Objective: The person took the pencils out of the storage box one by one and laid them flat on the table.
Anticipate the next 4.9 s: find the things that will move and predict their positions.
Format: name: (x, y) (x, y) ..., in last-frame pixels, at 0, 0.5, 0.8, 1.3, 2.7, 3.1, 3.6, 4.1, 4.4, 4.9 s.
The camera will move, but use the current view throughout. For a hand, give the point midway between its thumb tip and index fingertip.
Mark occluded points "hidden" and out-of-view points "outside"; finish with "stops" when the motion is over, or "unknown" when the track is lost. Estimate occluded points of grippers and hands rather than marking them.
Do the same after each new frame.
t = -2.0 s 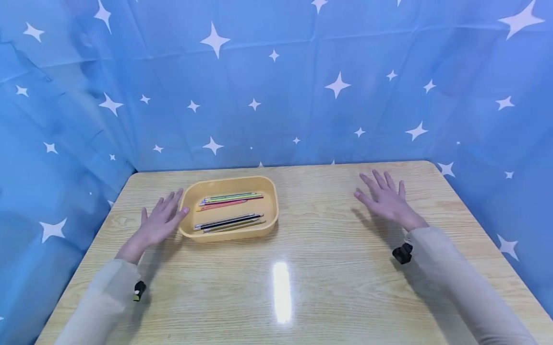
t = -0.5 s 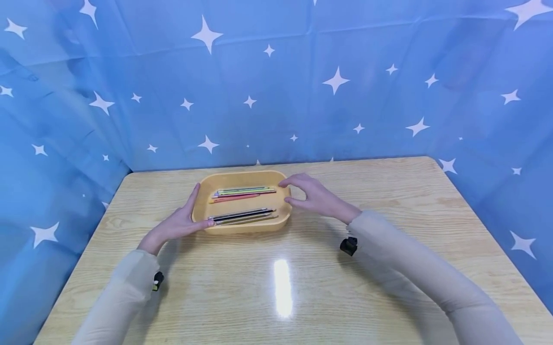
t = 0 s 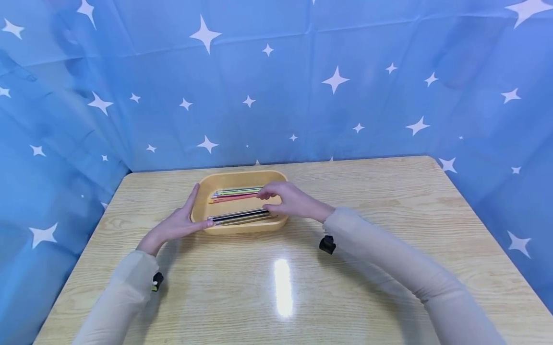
long tan wooden pencil: (247, 220) (247, 220) (247, 220) (242, 221) (241, 212) (237, 203) (255, 188) (299, 186) (315, 193) (335, 199)
right hand: (267, 203) (252, 212) (245, 213) (243, 215) (242, 210) (243, 203) (261, 187) (305, 183) (322, 190) (341, 195)

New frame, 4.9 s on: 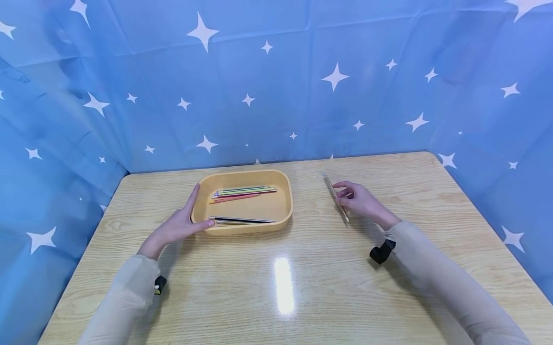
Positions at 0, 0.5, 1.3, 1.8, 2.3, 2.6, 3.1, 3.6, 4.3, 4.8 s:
right hand: (342, 193) (346, 196) (347, 197) (347, 192) (338, 188) (327, 187) (306, 188) (287, 191) (263, 198) (250, 210)

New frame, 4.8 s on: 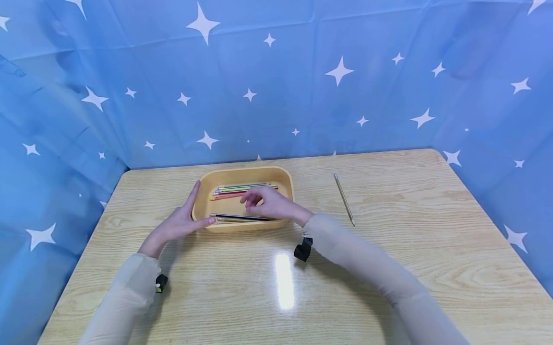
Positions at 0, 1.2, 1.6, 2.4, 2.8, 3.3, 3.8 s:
black pencil: (244, 218) (242, 218) (243, 217) (247, 213) (246, 209) (245, 204) (245, 194)
right hand: (251, 207) (246, 217) (247, 216) (249, 211) (246, 207) (247, 201) (247, 190)

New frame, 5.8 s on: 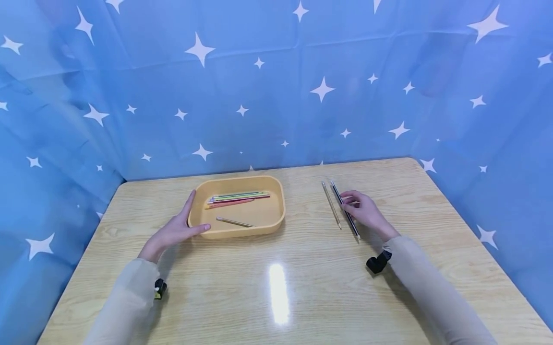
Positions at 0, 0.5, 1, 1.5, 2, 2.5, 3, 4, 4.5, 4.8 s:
right hand: (349, 200) (345, 200) (344, 200) (347, 197) (334, 198) (313, 200) (292, 195) (259, 208) (246, 214) (241, 219)

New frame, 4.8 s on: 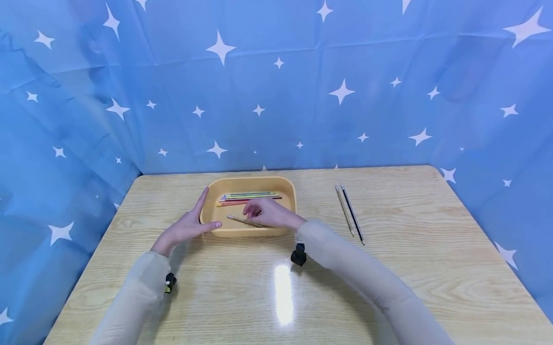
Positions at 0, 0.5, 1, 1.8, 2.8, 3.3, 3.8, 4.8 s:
short tan wooden pencil: (245, 221) (244, 222) (246, 220) (247, 216) (265, 201) (285, 198) (317, 200) (362, 207)
right hand: (253, 219) (252, 222) (253, 220) (252, 212) (266, 195) (286, 193) (319, 193) (367, 199)

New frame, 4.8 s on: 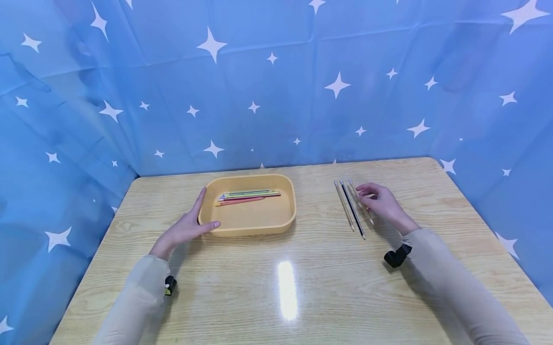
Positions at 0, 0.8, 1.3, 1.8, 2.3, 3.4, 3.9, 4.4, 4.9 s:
right hand: (366, 193) (362, 198) (364, 198) (364, 192) (348, 193) (295, 195) (277, 203) (262, 207) (253, 221)

